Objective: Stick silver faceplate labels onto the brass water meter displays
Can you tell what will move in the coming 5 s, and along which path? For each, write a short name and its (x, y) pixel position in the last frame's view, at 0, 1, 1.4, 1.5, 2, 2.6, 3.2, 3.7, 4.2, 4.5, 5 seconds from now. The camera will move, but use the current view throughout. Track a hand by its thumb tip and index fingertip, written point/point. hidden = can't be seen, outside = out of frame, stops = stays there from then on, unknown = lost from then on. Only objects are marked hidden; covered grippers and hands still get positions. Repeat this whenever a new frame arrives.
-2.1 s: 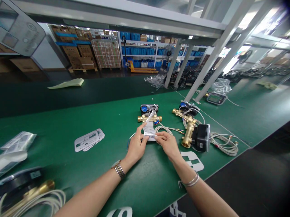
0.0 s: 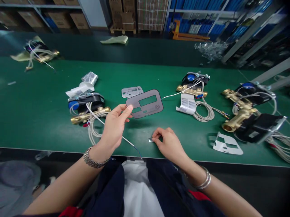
silver faceplate label: (145, 104) (164, 143) (163, 143) (163, 143) (164, 142) (164, 142) (163, 141) (156, 150) (162, 140) (161, 134) (164, 112)
small silver sticker: (151, 140) (155, 145) (155, 145) (155, 145) (155, 145) (155, 145) (155, 144) hidden hidden hidden (155, 117)
left hand: (133, 107)/(133, 109) (152, 132)/(148, 134) (151, 131)/(147, 132) (151, 130)/(146, 132) (151, 131)/(146, 133) (152, 131)/(148, 132) (155, 156)/(154, 138) (151, 151)/(153, 146) (153, 158)/(158, 138) (153, 158)/(147, 137) (64, 94)/(76, 100)
right hand: (153, 139)/(153, 140) (169, 132)/(174, 137) (168, 132)/(173, 137) (168, 132)/(173, 137) (168, 131)/(173, 137) (168, 132)/(173, 137) (168, 132)/(173, 137) (161, 155)/(162, 159) (166, 134)/(172, 139) (163, 121)/(168, 126) (165, 112)/(172, 109)

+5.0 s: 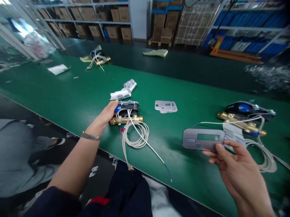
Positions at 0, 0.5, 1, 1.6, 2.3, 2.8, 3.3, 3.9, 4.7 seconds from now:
brass water meter with black housing and coiled cable: (127, 112) (139, 129) (137, 134) (138, 137) (140, 133) (141, 133) (141, 132) (142, 136) (138, 139)
silver faceplate label: (203, 139) (174, 110) (137, 116) (132, 120) (133, 123) (132, 123) (133, 123) (133, 124) (133, 127)
small silver sticker: (190, 140) (161, 130) (134, 120) (130, 126) (131, 129) (130, 129) (131, 129) (132, 131) (129, 135)
left hand: (116, 98)/(120, 103) (127, 142)/(117, 125) (115, 127)/(115, 122) (120, 123)/(118, 128) (121, 125)/(117, 129) (121, 126)/(117, 129) (121, 126)/(118, 128) (124, 130)/(112, 119) (126, 131)/(122, 117)
right hand: (216, 147)/(221, 143) (179, 118)/(178, 117) (147, 116)/(153, 127) (143, 119)/(149, 128) (143, 123)/(150, 129) (143, 123)/(149, 129) (142, 124)/(149, 128) (142, 125)/(149, 130) (144, 125)/(151, 131)

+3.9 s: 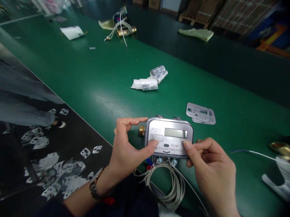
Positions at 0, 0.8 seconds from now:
left hand: (156, 141)/(142, 123) (154, 141)/(150, 119)

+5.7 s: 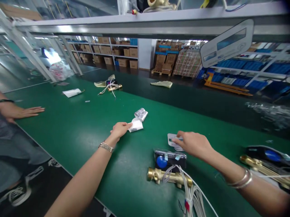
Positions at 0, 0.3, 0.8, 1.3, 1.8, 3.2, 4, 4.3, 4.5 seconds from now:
brass water meter with black housing and coiled cable: (170, 166) (170, 166) (170, 166) (170, 166) (170, 166) (166, 177) stops
small silver sticker: hidden hidden hidden hidden (168, 119) (179, 180) stops
right hand: (172, 139)/(176, 142) (143, 123)/(145, 124) (137, 121)/(137, 119) (137, 122)/(137, 124) (169, 118)/(172, 119) (181, 174)/(185, 178) (182, 173)/(186, 179) stops

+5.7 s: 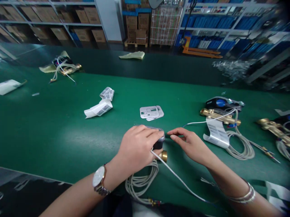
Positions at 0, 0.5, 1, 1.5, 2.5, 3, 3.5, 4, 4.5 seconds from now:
brass water meter with black housing and coiled cable: (155, 143) (151, 137) stops
left hand: (163, 151)/(164, 135) (152, 118)/(154, 108) (152, 121)/(152, 110) (149, 114)/(150, 106) (150, 119)/(151, 111) (151, 123)/(151, 115) (151, 124)/(151, 117) (150, 124)/(151, 117) (150, 120)/(150, 117)
right hand: (171, 136)/(167, 135) (162, 124)/(161, 113) (160, 130)/(159, 117) (160, 124)/(159, 115) (161, 124)/(159, 115) (163, 124)/(160, 120) (163, 124)/(160, 123) (164, 122)/(158, 119) (164, 118)/(162, 120)

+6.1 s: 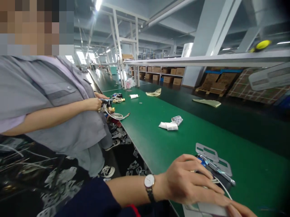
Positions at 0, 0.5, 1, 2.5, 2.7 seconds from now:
silver faceplate label: (206, 209) (206, 192) (202, 165) (207, 171) (206, 171)
white faceplate backing paper: hidden (195, 197) (141, 161) hidden hidden
left hand: (219, 198)/(227, 200) (212, 178)/(204, 175) (142, 154)/(140, 148) (188, 163)/(181, 168) (187, 162)/(179, 167)

